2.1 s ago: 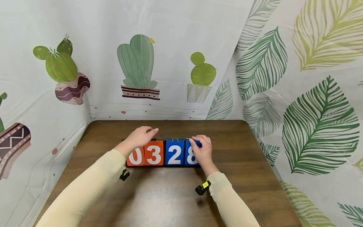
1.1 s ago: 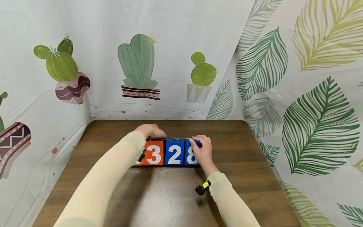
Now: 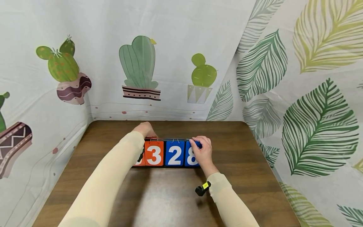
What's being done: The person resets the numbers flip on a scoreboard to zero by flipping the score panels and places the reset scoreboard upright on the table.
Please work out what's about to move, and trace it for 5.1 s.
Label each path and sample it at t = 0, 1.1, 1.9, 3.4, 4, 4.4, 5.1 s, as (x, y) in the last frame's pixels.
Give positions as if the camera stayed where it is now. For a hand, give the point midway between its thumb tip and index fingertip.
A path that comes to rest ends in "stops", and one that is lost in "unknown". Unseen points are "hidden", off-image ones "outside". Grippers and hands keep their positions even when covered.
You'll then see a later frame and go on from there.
orange number card (2 front, 3 back): (152, 137) (156, 128) (156, 124) (153, 133) (153, 148) (154, 154) (153, 156)
left hand: (151, 136) (149, 118) (148, 118) (149, 134) (152, 153) (152, 162) (150, 167)

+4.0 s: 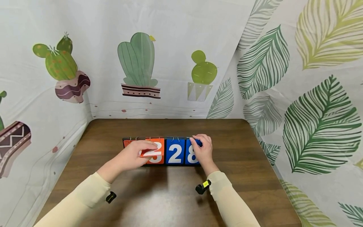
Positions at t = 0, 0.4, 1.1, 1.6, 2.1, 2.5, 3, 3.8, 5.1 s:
orange number card (2 front, 3 back): (153, 147) (154, 153) stops
left hand: (152, 152) (152, 161) (150, 166) (152, 161) (153, 153) (150, 126) (156, 134) (158, 132) (152, 112)

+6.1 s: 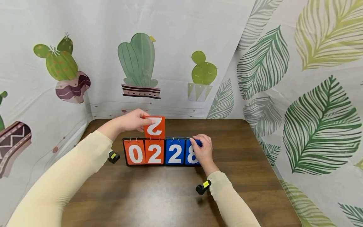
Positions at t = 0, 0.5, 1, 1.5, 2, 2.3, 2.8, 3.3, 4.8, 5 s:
orange number card (1 front, 2 back): (154, 127) (152, 144) (154, 155) (155, 155) (155, 152) stops
left hand: (148, 125) (152, 146) (152, 161) (151, 165) (152, 155) (153, 134) (159, 129) (161, 131) (156, 111) (156, 111)

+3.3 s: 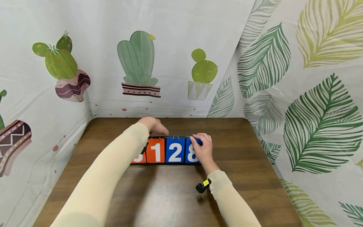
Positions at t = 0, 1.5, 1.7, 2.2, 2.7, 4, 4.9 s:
orange number card (0 front, 1 back): hidden (158, 122) (157, 122) (155, 124) (155, 133) (154, 155) (155, 152)
left hand: (161, 130) (156, 110) (156, 110) (154, 116) (158, 131) (156, 164) (142, 142)

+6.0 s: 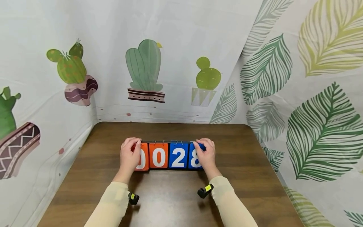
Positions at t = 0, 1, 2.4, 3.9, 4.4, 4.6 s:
right hand: (191, 142) (186, 140) (170, 141) (167, 138) stops

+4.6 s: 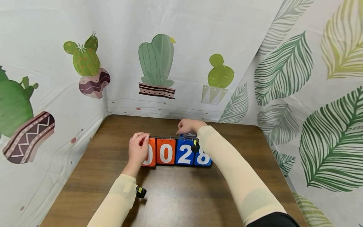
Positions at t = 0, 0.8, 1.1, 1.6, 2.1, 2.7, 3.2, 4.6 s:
blue number card (1 front, 2 back): (188, 136) (188, 135) (188, 135) (190, 131) (189, 126) (188, 125) (187, 130) (186, 155)
right hand: (176, 133) (176, 133) (176, 134) (182, 123) (185, 117) (179, 114) (178, 123) (175, 166)

